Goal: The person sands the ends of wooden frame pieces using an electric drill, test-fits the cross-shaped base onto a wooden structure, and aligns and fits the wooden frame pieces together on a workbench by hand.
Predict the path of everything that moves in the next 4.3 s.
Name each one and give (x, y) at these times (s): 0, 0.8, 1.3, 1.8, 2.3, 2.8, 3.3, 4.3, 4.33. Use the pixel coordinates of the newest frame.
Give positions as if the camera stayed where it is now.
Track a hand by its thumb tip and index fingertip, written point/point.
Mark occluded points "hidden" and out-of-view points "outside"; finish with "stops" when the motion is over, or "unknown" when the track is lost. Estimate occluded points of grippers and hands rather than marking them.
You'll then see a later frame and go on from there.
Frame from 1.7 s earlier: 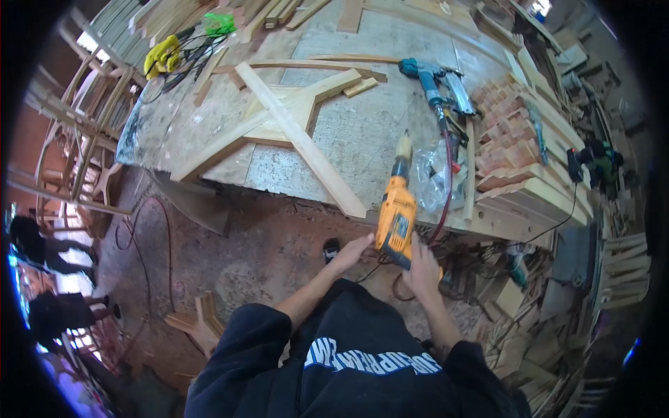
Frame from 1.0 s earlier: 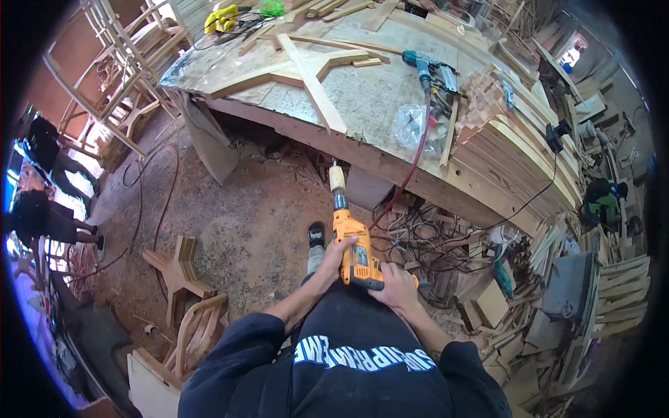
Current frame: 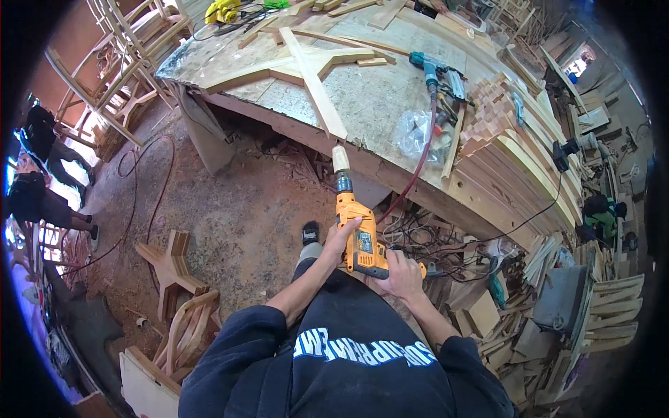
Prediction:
orange electric drill: (354, 223) (352, 222) (327, 224) (308, 216) stops
left hand: (358, 220)/(360, 220) (355, 219)/(357, 219) (327, 218)/(330, 222) (308, 210)/(314, 216) stops
right hand: (374, 274)/(388, 256) (371, 278)/(383, 256) (329, 277)/(348, 262) (292, 267)/(312, 259) stops

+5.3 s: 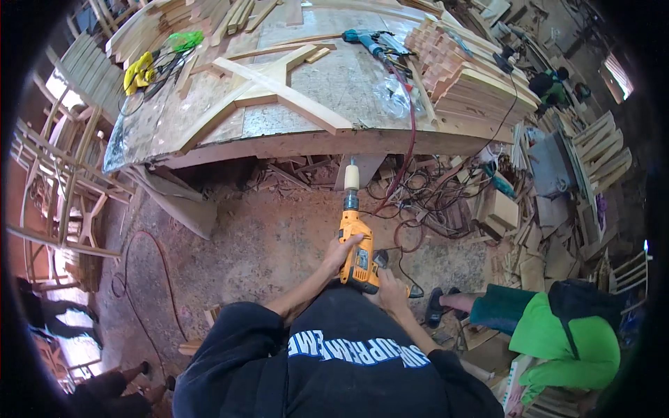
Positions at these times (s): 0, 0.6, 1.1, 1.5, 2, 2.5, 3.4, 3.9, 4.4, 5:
orange electric drill: (355, 238) (380, 209) (385, 197) (386, 196) (385, 197) (388, 230) (224, 275) (187, 239) (168, 229) (155, 220)
left hand: (361, 235)/(360, 236) (383, 205)/(380, 206) (387, 192)/(384, 194) (387, 190)/(384, 194) (387, 190)/(383, 193) (388, 223)/(387, 226) (220, 270)/(221, 263) (182, 240)/(187, 237) (164, 230)/(173, 228) (148, 219)/(158, 220)
right hand: (365, 293)/(379, 270) (407, 252)/(413, 233) (421, 233)/(422, 212) (423, 233)/(422, 212) (420, 233)/(420, 212) (423, 265)/(422, 242) (282, 304)/(266, 275) (214, 292)/(218, 265) (162, 281)/(176, 267) (140, 269)/(156, 259)

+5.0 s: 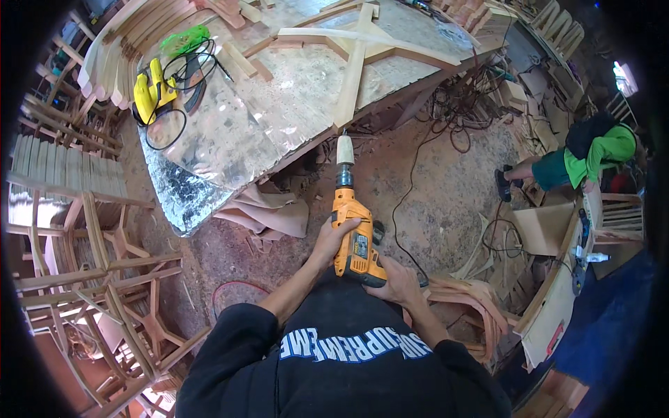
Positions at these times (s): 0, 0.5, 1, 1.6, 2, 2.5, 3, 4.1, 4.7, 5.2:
orange electric drill: (352, 219) (352, 220) (345, 219) (351, 223) (354, 222) (353, 226) (361, 219) (406, 182) (403, 173) (402, 178)
left hand: (357, 219)/(356, 216) (355, 216)/(354, 216) (349, 215)/(349, 215) (354, 217)/(353, 218) (356, 215)/(354, 217) (356, 218)/(355, 220) (364, 212)/(363, 213) (405, 176)/(402, 177) (396, 169)/(398, 169) (402, 171)/(398, 173)
right hand: (368, 287)/(378, 258) (366, 283)/(379, 257) (358, 282)/(372, 257) (365, 283)/(378, 259) (366, 281)/(379, 255) (376, 283)/(382, 258) (384, 275)/(391, 247) (456, 205)/(443, 181) (453, 195)/(442, 172) (452, 200)/(442, 180)

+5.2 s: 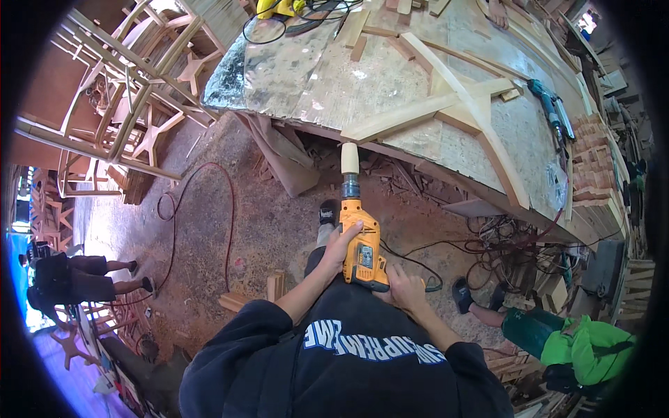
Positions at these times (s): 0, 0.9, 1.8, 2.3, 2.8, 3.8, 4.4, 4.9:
orange electric drill: (359, 230) (348, 231) (338, 231) (350, 228) (363, 228) (288, 211) (294, 239) (291, 213)
left hand: (358, 223)/(361, 224) (347, 223)/(350, 226) (342, 226)/(346, 227) (354, 221)/(356, 222) (362, 217)/(364, 218) (286, 207)/(292, 203) (300, 245)/(308, 236) (300, 215)/(305, 214)
right hand: (375, 293)/(388, 271) (357, 295)/(370, 273) (342, 296)/(361, 276) (361, 296)/(379, 269) (380, 286)/(393, 265) (319, 275)/(326, 244) (280, 301)/(302, 285) (269, 272)/(293, 259)

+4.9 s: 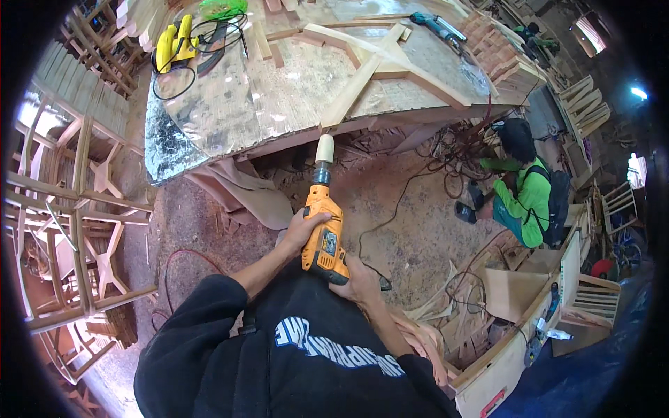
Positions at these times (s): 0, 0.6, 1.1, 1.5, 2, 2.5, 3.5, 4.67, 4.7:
orange electric drill: (323, 217) (322, 220) (316, 234) (256, 186) (224, 128) (223, 113) stops
left hand: (329, 215)/(328, 214) (326, 214)/(322, 212) (318, 231)/(317, 229) (255, 178)/(257, 177) (218, 130)/(216, 132) (214, 132)/(205, 125) (358, 104)/(341, 96) (355, 104)/(338, 93) (355, 100)/(338, 90)
right hand: (333, 285)/(344, 258) (330, 286)/(342, 260) (327, 300)/(339, 275) (297, 253)/(296, 212) (253, 193)/(249, 148) (253, 160)/(255, 128) (420, 90)/(419, 82) (418, 83)/(409, 71) (419, 82)/(410, 70)

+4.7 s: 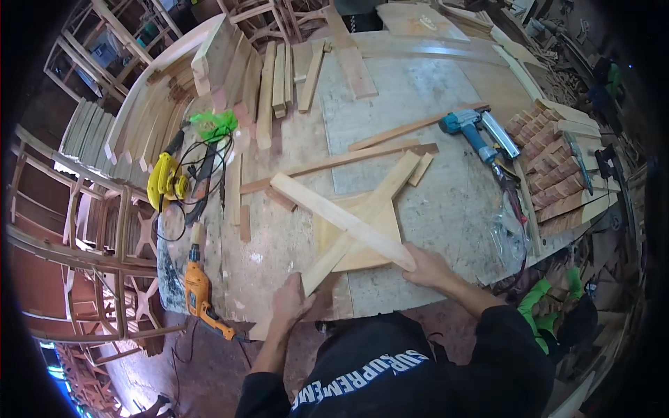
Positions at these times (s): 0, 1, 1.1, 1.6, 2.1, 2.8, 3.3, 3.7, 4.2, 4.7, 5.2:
cross-shaped wooden base: (356, 229) (287, 204) (282, 215) (340, 251) (336, 265) (338, 257) (350, 251) (344, 249) (340, 253) stops
left hand: (313, 290)/(298, 274) (254, 207)/(215, 183) (254, 213)/(224, 189) (309, 298)/(294, 279) (313, 295)/(320, 288) (302, 318)/(286, 300) (313, 315)/(299, 299) (307, 314)/(290, 299) (306, 316)/(287, 302) (310, 309)/(294, 295) (317, 302)/(293, 285)
right hand: (406, 267)/(403, 241) (452, 190)/(446, 133) (440, 221)/(432, 154) (424, 301)/(423, 279) (361, 342)/(362, 327) (394, 301)/(398, 283) (398, 295)/(402, 271) (383, 234)/(395, 204) (370, 158)/(387, 137) (391, 148)/(389, 137) (276, 200)/(275, 176)

